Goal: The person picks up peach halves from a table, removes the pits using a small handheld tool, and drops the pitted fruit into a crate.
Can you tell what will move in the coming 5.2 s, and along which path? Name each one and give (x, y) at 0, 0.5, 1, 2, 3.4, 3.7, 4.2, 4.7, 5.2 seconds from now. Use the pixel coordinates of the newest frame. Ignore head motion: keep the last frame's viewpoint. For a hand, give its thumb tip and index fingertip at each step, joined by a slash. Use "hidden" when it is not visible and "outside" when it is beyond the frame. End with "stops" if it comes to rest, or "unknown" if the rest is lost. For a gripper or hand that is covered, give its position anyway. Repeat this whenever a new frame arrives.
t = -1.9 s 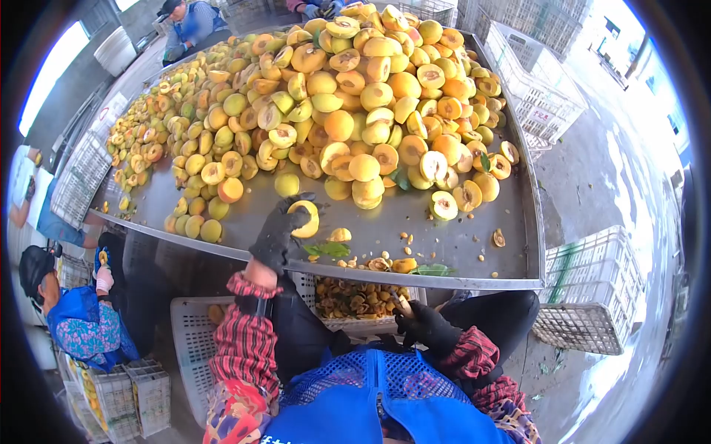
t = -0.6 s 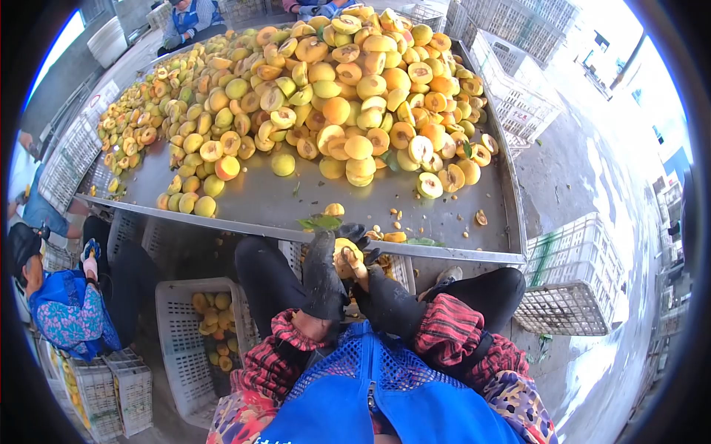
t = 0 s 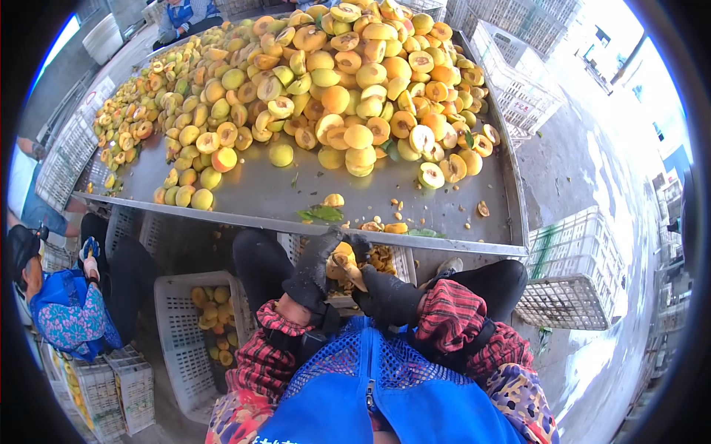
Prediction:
wooden-handled pitting tool: (353, 274) (350, 277) (348, 283) (363, 268) (399, 265) (390, 255) (373, 250) (361, 259) (349, 262)
orange-yellow peach half: (358, 137) (358, 137) (358, 137) (358, 137) (320, 196) (342, 224) (351, 241) (348, 244) (342, 243)
left hand: (347, 250)/(351, 239) (349, 256)/(348, 242) (349, 269)/(349, 258) (339, 254)/(334, 245) (300, 176)/(330, 171) (329, 198)/(357, 190) (331, 212)/(361, 204) (330, 221)/(357, 213) (332, 223)/(347, 222)
right hand: (358, 297)/(365, 283) (353, 301)/(360, 287) (351, 305)/(352, 293) (361, 289)/(352, 288) (395, 288)/(389, 283) (383, 279)/(379, 268) (367, 279)/(373, 260) (357, 282)/(352, 251) (347, 289)/(350, 270)

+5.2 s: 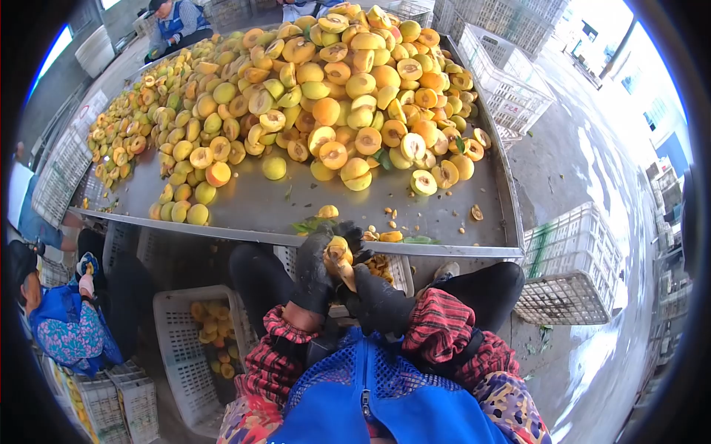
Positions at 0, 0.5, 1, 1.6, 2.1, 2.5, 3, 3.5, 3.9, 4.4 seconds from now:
wooden-handled pitting tool: (345, 273) (340, 272) (354, 271) (375, 285) (380, 284) (382, 285) (387, 279) (395, 253) (387, 226) (392, 240)
orange-yellow peach half: (338, 254) (337, 253) (349, 252) (221, 282) hidden hidden hidden hidden hidden hidden
greenish-yellow peach half: (273, 168) (273, 168) (273, 168) (273, 168) (273, 168) (273, 168) (283, 165) (324, 223) (361, 241) (344, 242)
left hand: (327, 235)/(342, 233) (328, 240)/(334, 232) (333, 235)/(353, 230) (206, 267)/(209, 254) (192, 259)/(185, 252) (274, 213)/(265, 203) (283, 154)/(291, 152) (307, 201)/(336, 194) (348, 229)/(364, 212) (326, 227)/(344, 210)
right hand: (345, 299)/(347, 280) (335, 295)/(333, 293) (357, 290)/(344, 297) (366, 294)/(368, 295) (373, 294)/(376, 294) (375, 291)/(377, 292) (385, 291)/(385, 292) (389, 275)/(384, 270) (373, 242)/(368, 234) (379, 261)/(374, 253)

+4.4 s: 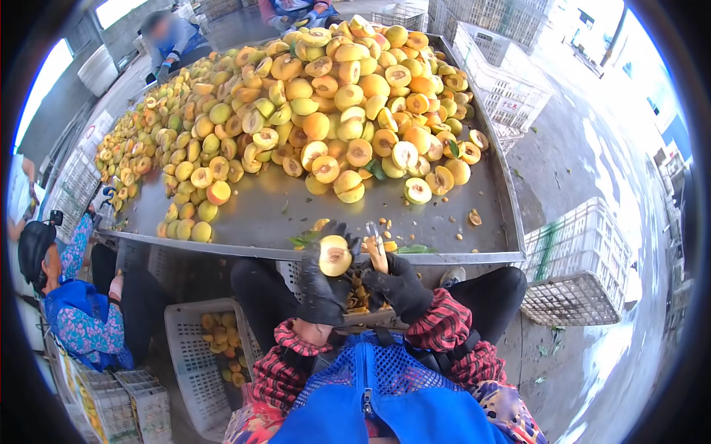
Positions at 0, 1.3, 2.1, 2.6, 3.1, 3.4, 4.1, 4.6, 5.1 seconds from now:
wooden-handled pitting tool: (378, 252) (337, 273) (333, 266) (330, 271) (329, 274) (330, 276) (328, 278) (327, 280) (322, 280)
greenish-yellow peach half: (334, 255) (326, 264) stops
left hand: (313, 242)/(332, 225) (305, 244)/(330, 233) (301, 243)/(321, 229) (309, 237)/(329, 233) (316, 243)/(329, 241) (326, 251)/(329, 239) (316, 250)/(325, 242) (316, 252)/(325, 245) (306, 254)/(314, 243)
right hand: (364, 274)/(360, 266) (335, 299)/(329, 260) (330, 289)/(324, 253) (333, 295)/(331, 274) (330, 297)/(331, 284) (334, 299)/(334, 287) (328, 298)/(326, 285) (328, 303)/(324, 291) (318, 302)/(319, 298)

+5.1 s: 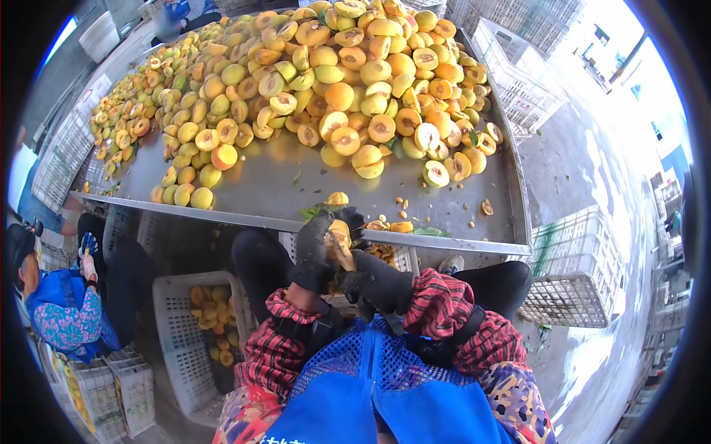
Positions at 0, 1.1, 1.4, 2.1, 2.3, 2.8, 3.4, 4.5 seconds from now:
wooden-handled pitting tool: (344, 256) (362, 260) (356, 261) (367, 272) (373, 271) (390, 266) (416, 258) (376, 245)
greenish-yellow peach half: (338, 238) (351, 242) (352, 237) (271, 254) (204, 282) hidden hidden hidden
orange peach half with red blush: (345, 140) (345, 140) (345, 140) (345, 140) (345, 140) (345, 140) (349, 181) (364, 232)
left hand: (322, 227)/(330, 217) (339, 213)/(365, 216) (345, 220)/(353, 220) (280, 242)/(276, 221) (191, 258)/(188, 248) (340, 132)/(321, 129) (355, 169)/(365, 164) (359, 213)/(371, 206)
right hand: (340, 280)/(339, 275) (362, 285)/(352, 279) (354, 288)/(351, 278) (374, 282)/(376, 273) (378, 293)/(382, 283) (396, 290)/(399, 290) (412, 277)/(407, 272) (378, 265)/(382, 261)

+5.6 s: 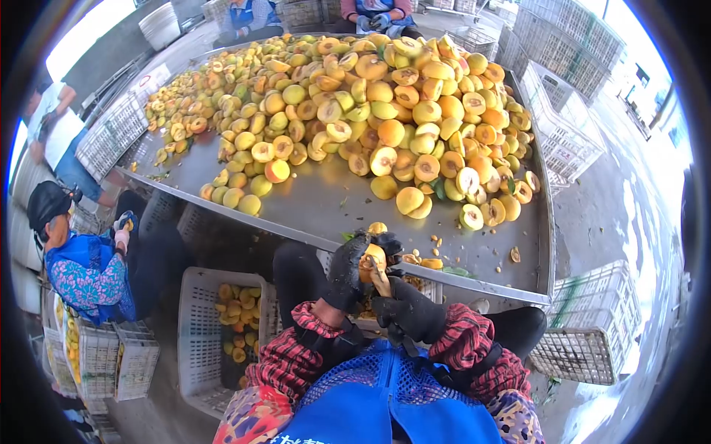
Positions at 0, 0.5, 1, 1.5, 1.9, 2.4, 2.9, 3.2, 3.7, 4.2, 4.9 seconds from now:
wooden-handled pitting tool: (379, 279) (374, 282) (377, 278) (394, 285) (395, 289) (417, 296) (411, 298) (408, 302) (433, 301) (444, 271) (424, 242)
orange peach half with red blush: (372, 261) (370, 266) (375, 261) (386, 266) (390, 270) (389, 278) hidden hidden hidden hidden hidden
large yellow peach half: (410, 200) (410, 200) (410, 200) (410, 200) (410, 200) (410, 200) (410, 200) (410, 200) (401, 208) (391, 253) (401, 267)
yellow peach half: (421, 209) (421, 209) (421, 209) (421, 209) (421, 209) (421, 209) (421, 209) (421, 209) (439, 218) (423, 217) (423, 217)
left hand: (366, 250)/(367, 244) (380, 263)/(378, 247) (377, 244)/(387, 244) (372, 240)/(390, 243) (389, 247)/(399, 251) (390, 256)/(405, 254) (247, 252)/(250, 243) (341, 212)/(343, 203) (394, 187)/(416, 191) (407, 246)/(409, 227) (392, 248)/(413, 241)
right hand: (376, 306)/(374, 300) (372, 306)/(367, 296) (373, 296)/(366, 298) (392, 300)/(382, 303) (389, 309)/(384, 300) (420, 318)/(399, 314) (404, 312)/(407, 313) (404, 312)/(403, 313) (430, 314)/(423, 314) (429, 289)/(428, 274) (408, 266)/(408, 255)

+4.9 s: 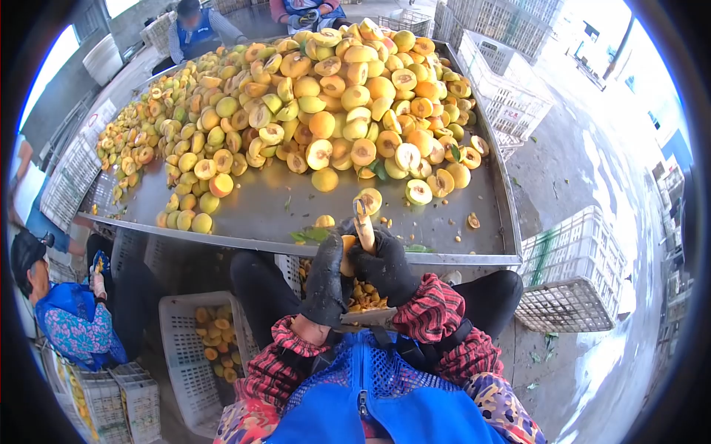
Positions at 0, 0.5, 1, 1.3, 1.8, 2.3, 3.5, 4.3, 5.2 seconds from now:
wooden-handled pitting tool: (363, 225) (346, 269) (339, 270) (339, 269) (337, 276) (331, 279) (324, 280) (354, 281) (389, 293)
large yellow peach half: (348, 255) (326, 261) (326, 262) (328, 261) (327, 262) (327, 266) (324, 264) (324, 264) hidden
left hand: (331, 238)/(353, 227) (298, 238)/(332, 227) (303, 243)/(330, 230) (301, 243)/(328, 231) (335, 255)/(329, 246) (322, 255)/(326, 243) (315, 250)/(322, 241) (299, 239)/(322, 234) (369, 196)/(364, 180)
right hand: (351, 253)/(350, 242) (347, 290)/(350, 272) (339, 291)/(344, 274) (338, 288)/(324, 255) (337, 296)/(340, 283) (335, 304)/(336, 296) (321, 298)/(318, 302) (354, 301)/(346, 303) (387, 305)/(381, 303)

